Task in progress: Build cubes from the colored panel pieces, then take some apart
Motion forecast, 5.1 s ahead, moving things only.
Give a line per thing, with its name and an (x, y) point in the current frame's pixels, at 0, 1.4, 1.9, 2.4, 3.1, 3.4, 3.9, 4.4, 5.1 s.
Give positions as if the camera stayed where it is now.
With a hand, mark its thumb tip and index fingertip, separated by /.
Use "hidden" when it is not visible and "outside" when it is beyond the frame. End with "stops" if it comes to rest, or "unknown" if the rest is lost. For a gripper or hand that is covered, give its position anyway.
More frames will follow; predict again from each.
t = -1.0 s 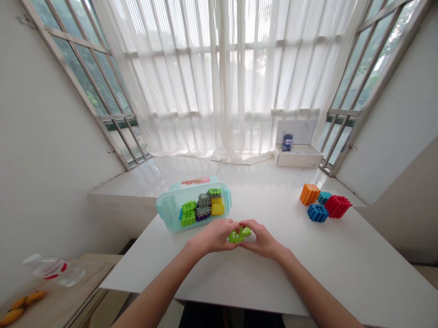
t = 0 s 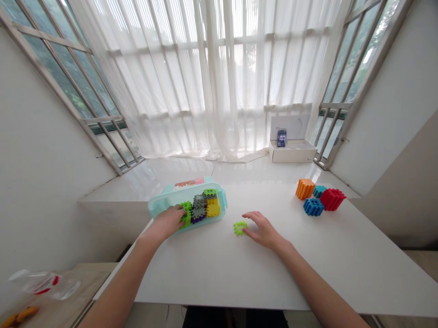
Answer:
lime green panel piece: (240, 229) (184, 216) (187, 216) (184, 217) stops
blue panel piece: (313, 204) (313, 204) (313, 204) (312, 204) (308, 203) (261, 210) (251, 217) (248, 221) (247, 221)
left hand: (182, 221)/(185, 219) (178, 213)/(188, 209) (189, 208)/(191, 208) (254, 226)/(254, 229) (251, 226)/(252, 228) (249, 226)/(250, 211) (251, 228)/(251, 218) (248, 230)/(251, 220) (247, 229)/(251, 220)
right hand: (244, 230)/(242, 218) (242, 231)/(239, 218) (264, 206)/(261, 202) (308, 204)/(317, 200) (303, 206)/(310, 201) (262, 218)/(263, 210) (251, 224)/(250, 215) (253, 227)/(251, 220) (253, 226)/(252, 221)

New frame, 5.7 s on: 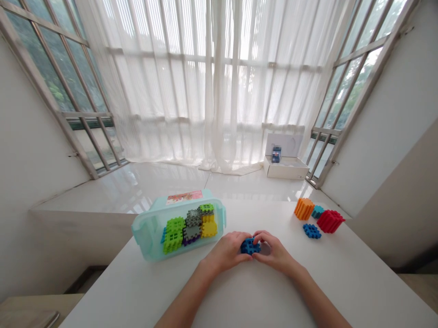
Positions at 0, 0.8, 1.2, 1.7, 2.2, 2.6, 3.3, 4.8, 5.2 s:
blue panel piece: (250, 245) (249, 242) (250, 242) (180, 221) (180, 219) (181, 223) stops
blue panel piece: hidden (253, 245) (252, 245) (250, 246) (248, 244) (251, 245) (213, 241) (179, 218) (179, 218)
blue panel piece: hidden (253, 249) (252, 248) (250, 252) (248, 249) (251, 250) (250, 249) (249, 252) (207, 232)
left hand: (250, 259)/(254, 241) (251, 252)/(253, 241) (251, 254)/(251, 246) (181, 226)/(178, 223) (178, 222)/(178, 219) (246, 257)/(248, 244) (213, 250)/(214, 244) (249, 266)/(252, 252) (209, 242)/(209, 233)
right hand: (256, 255)/(255, 246) (257, 249)/(254, 235) (257, 251)/(254, 234) (258, 247)/(254, 236) (253, 255)/(249, 240) (255, 255)/(251, 239) (252, 259)/(251, 241) (252, 259)/(250, 238) (250, 264)/(247, 241)

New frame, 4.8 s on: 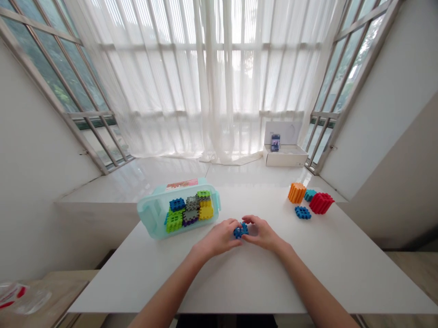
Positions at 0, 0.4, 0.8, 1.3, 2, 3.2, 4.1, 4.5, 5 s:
blue panel piece: (240, 231) (201, 215) (187, 197) stops
blue panel piece: (302, 211) (302, 211) (302, 211) (302, 211) (295, 212) (230, 233) (207, 210) stops
blue panel piece: (302, 214) (302, 214) (302, 214) (302, 214) (295, 215) (271, 214) (273, 215) (255, 228) (224, 234)
left hand: (240, 242)/(243, 231) (204, 223)/(204, 215) (187, 202)/(186, 196) (190, 200)/(189, 194) (242, 233)/(243, 236) (229, 243)/(229, 238) (206, 215)/(208, 210) (241, 235)/(243, 226) (221, 242)/(223, 235)
right hand: (244, 238)/(242, 220) (241, 241)/(239, 222) (243, 236)/(241, 224) (255, 221)/(254, 214) (289, 214)/(295, 215) (255, 229)/(255, 222) (272, 218)/(273, 214) (259, 236)/(255, 222) (251, 249)/(248, 228)

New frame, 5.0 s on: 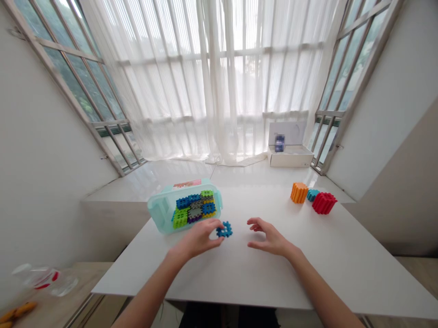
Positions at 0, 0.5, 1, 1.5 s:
blue panel piece: (224, 230) (194, 197) (207, 192) (206, 190)
left hand: (222, 237)/(224, 231) (192, 200)/(193, 195) (207, 192)/(210, 190) (223, 217)/(224, 218)
right hand: (250, 245)/(249, 225) (253, 238)/(251, 227) (255, 233)/(254, 225) (317, 200)/(321, 197)

